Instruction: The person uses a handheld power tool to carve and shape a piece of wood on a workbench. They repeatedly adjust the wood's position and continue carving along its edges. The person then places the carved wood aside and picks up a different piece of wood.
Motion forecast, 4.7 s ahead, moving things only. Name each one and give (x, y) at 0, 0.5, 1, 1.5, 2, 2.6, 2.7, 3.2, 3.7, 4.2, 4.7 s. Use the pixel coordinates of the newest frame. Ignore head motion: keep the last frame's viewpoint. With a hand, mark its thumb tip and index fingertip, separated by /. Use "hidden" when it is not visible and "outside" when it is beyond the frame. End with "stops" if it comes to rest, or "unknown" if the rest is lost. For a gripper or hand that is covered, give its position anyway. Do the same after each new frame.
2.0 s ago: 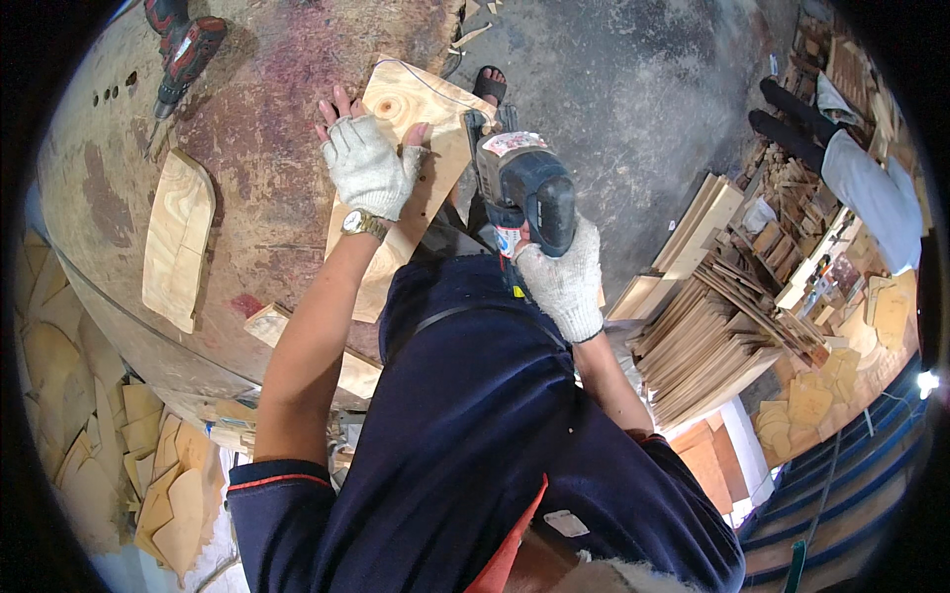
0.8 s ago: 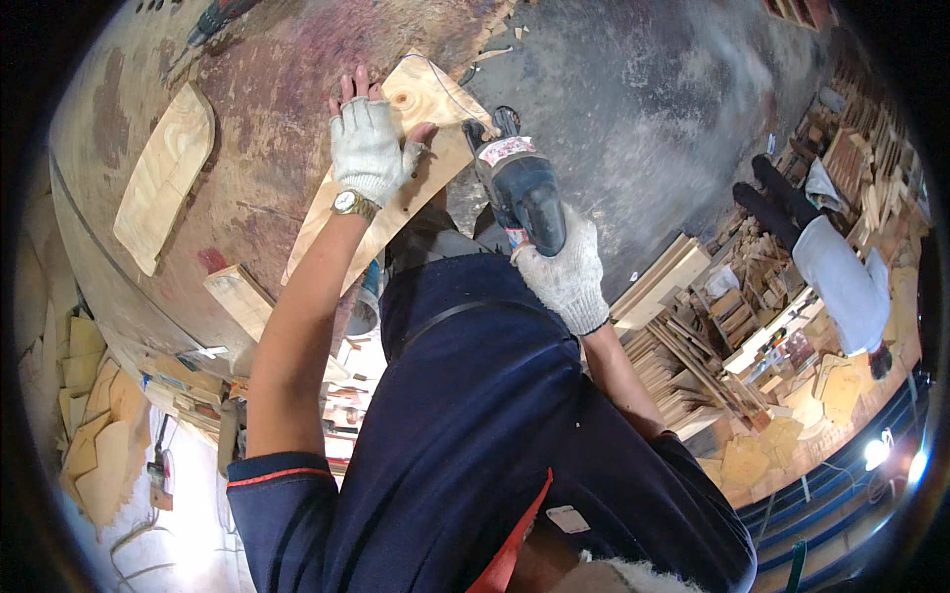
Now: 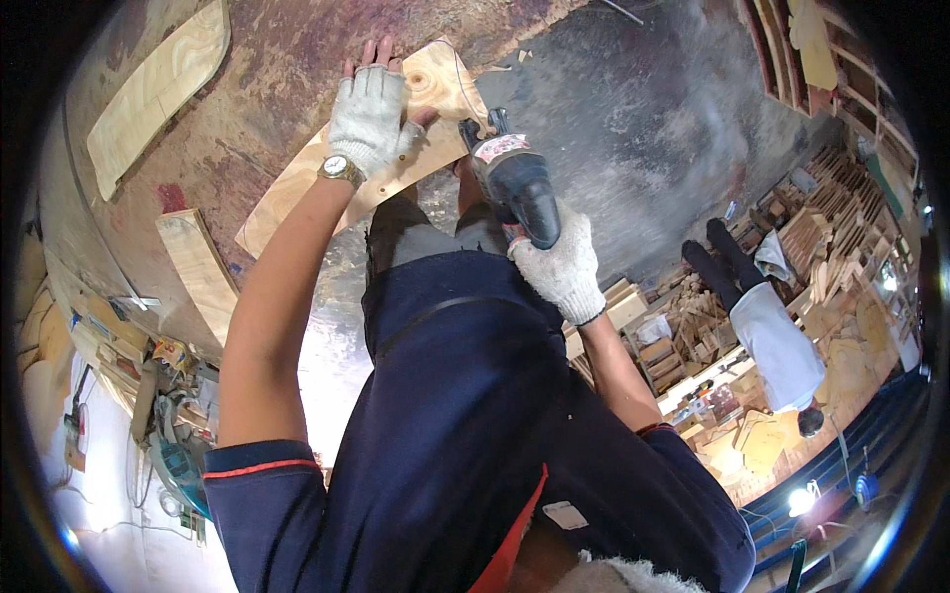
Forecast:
dark cordless jigsaw: (514, 179) (521, 173) (520, 167) (519, 161) (513, 155) (505, 147) (505, 146) (484, 206) (484, 205) (481, 202) (479, 198)
plywood board with round knots: (364, 160) (364, 161) (364, 161) (363, 159) (362, 159) (359, 158) (360, 156) (353, 169) stops
left hand: (432, 110)/(392, 55) (423, 99)/(396, 57) (423, 99)/(398, 53) (423, 101)/(400, 56) (425, 101)/(401, 51) (423, 99)/(400, 54) (422, 97)/(399, 52) (417, 138)/(420, 81) (418, 147)/(420, 88) stops
right hand: (518, 237)/(526, 211) (534, 233)/(539, 201) (538, 230)/(539, 192) (537, 226)/(539, 189) unknown

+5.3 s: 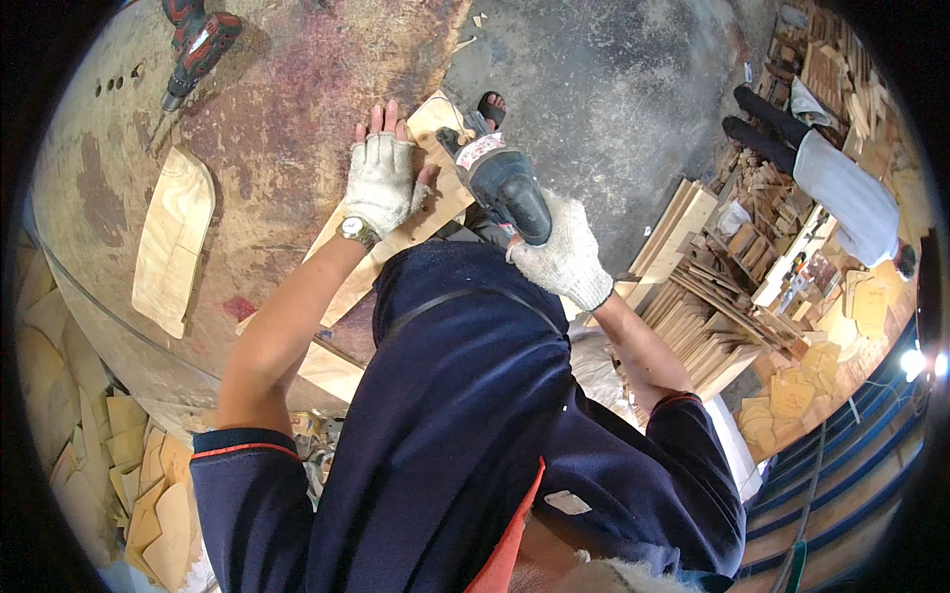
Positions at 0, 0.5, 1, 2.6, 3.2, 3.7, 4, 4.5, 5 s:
dark cordless jigsaw: (499, 178) (493, 175) (490, 172) (490, 160) (498, 156) (497, 146) (500, 152) (504, 146) (506, 135)
right hand: (510, 242)/(523, 197) (502, 237)/(516, 199) (496, 236)/(511, 193) (494, 227)/(515, 177) (511, 215)/(519, 186) (518, 208)/(523, 174) (513, 208)/(519, 182) (534, 204)/(533, 178) (539, 184)/(536, 158)

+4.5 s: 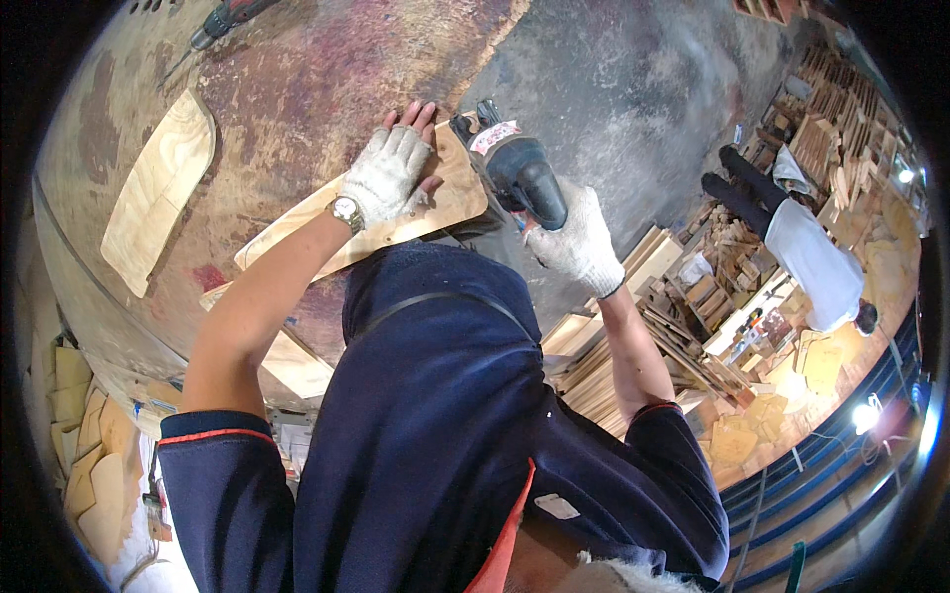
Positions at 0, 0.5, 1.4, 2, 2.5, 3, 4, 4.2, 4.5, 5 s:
dark cordless jigsaw: (512, 166) (517, 156) (522, 147) (514, 135) (512, 136) (501, 211) (558, 219) (545, 221) (498, 216) (477, 224)
plywood board with round knots: (364, 208) (362, 208) (355, 211) (357, 210) (355, 205) (346, 214) (380, 198) (388, 199) stops
left hand: (435, 178)/(429, 123) (438, 174)/(429, 118) (439, 174)/(434, 111) (438, 172)/(435, 114) (427, 148)/(413, 128) (328, 157)/(288, 176) (431, 189)/(428, 139) (423, 149)/(408, 107) (418, 105)/(383, 75) (411, 110)/(384, 92)
right hand: (530, 225)/(531, 201) (539, 208)/(539, 183) (557, 191)/(554, 168) (572, 175)/(560, 148) (567, 179)/(551, 144) (544, 243)/(530, 210) (574, 256)/(574, 226) (554, 265)/(557, 236) (487, 260)/(499, 239) (458, 261)/(471, 243)

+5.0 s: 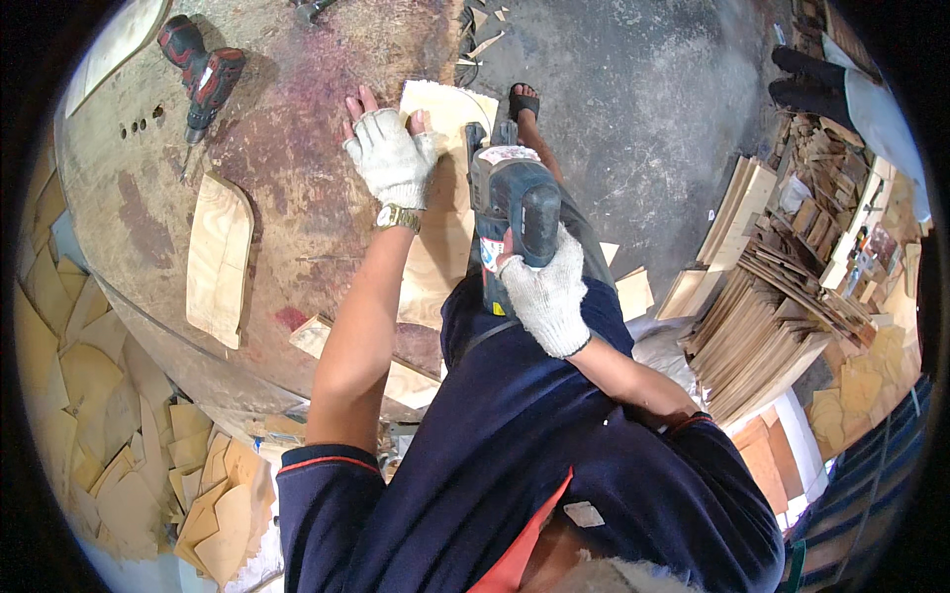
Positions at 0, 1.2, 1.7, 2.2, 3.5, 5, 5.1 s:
dark cordless jigsaw: (512, 203) (517, 196) (519, 190) (522, 182) (521, 175) (527, 161) (528, 160)
left hand: (418, 113)/(386, 106) (420, 116)/(385, 103) (420, 116)/(391, 110) (423, 117)/(396, 112) (429, 119)/(401, 106) stops
right hand: (504, 248)/(513, 225) (502, 267)/(538, 218) (510, 262)/(537, 215) (527, 250)/(549, 207) (524, 247)/(548, 190) (540, 237)/(561, 171) (541, 236)/(563, 166)

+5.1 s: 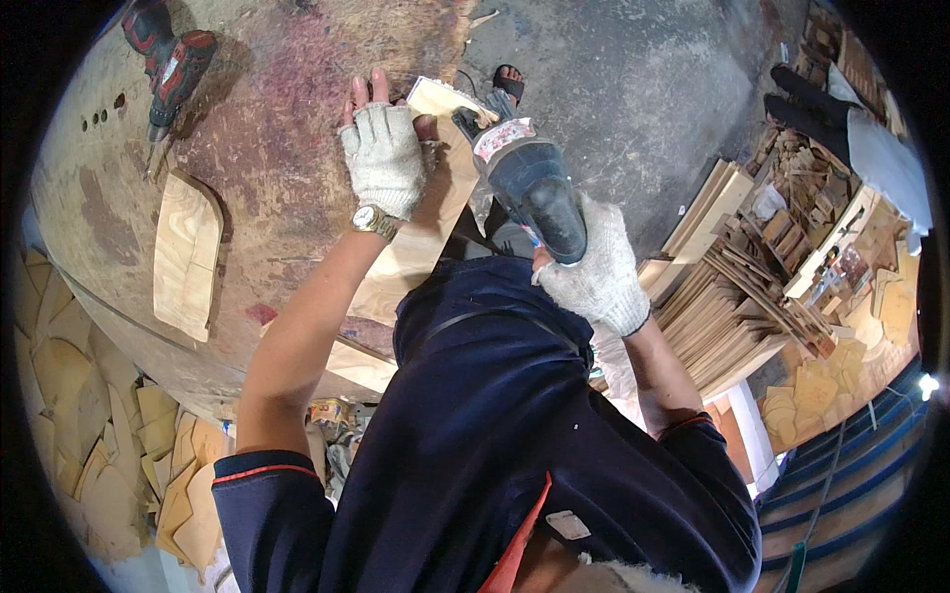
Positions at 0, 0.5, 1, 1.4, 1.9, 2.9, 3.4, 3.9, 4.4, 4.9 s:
dark cordless jigsaw: (527, 179) (526, 170) (525, 164) (523, 160) (516, 137) (676, 146) (666, 151) (664, 163) (627, 193) (542, 212)
plywood board with round knots: (422, 200) (421, 199) (421, 199) (423, 199) (409, 202) (326, 218) (180, 257) stops
rectangular plywood board: (346, 359) (346, 359) (346, 359) (346, 359) (346, 359) (346, 359) (332, 339) (342, 310) (395, 217) (420, 208)
left hand: (423, 116)/(396, 101) (420, 118)/(401, 101) (424, 120)/(406, 105) (424, 121)/(409, 109) (420, 110)/(403, 91) (393, 231)/(353, 168) (277, 297)/(222, 302) (367, 275)/(304, 265) (466, 150)/(399, 107) (417, 111)/(376, 93)
right hand: (533, 261)/(562, 190) (548, 248)/(564, 180) (546, 245)/(565, 183) (548, 240)/(562, 188) (549, 191)/(551, 161) (683, 146)/(678, 152) (677, 153)/(669, 156) (668, 173)/(666, 177) (642, 230)/(645, 200) (547, 256)/(554, 234)

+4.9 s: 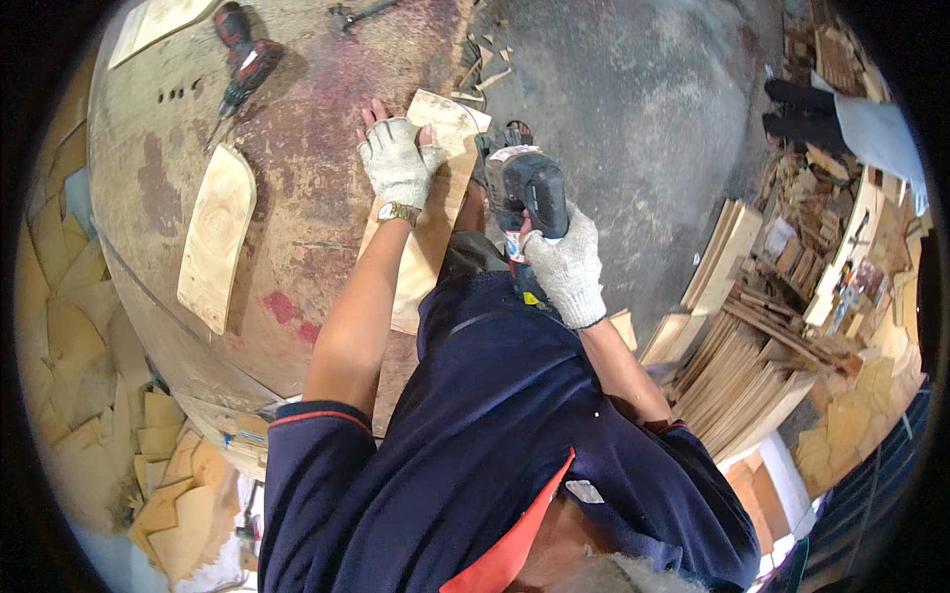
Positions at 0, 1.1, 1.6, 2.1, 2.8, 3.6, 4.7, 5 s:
dark cordless jigsaw: (524, 190) (491, 208) (494, 203) (495, 200) (501, 188) (506, 174) (508, 163) (508, 159)
left hand: (427, 129)/(396, 114) (429, 137)/(394, 126) (427, 137)/(396, 130) (426, 140)/(395, 135) (426, 139)/(399, 129) (430, 138)/(403, 125) stops
right hand: (531, 228)/(539, 212) (468, 263)/(500, 234) (475, 258)/(499, 228) (475, 261)/(514, 220) (489, 250)/(513, 212) (509, 234)/(531, 190) (521, 216)/(534, 184) (522, 215)/(535, 179)

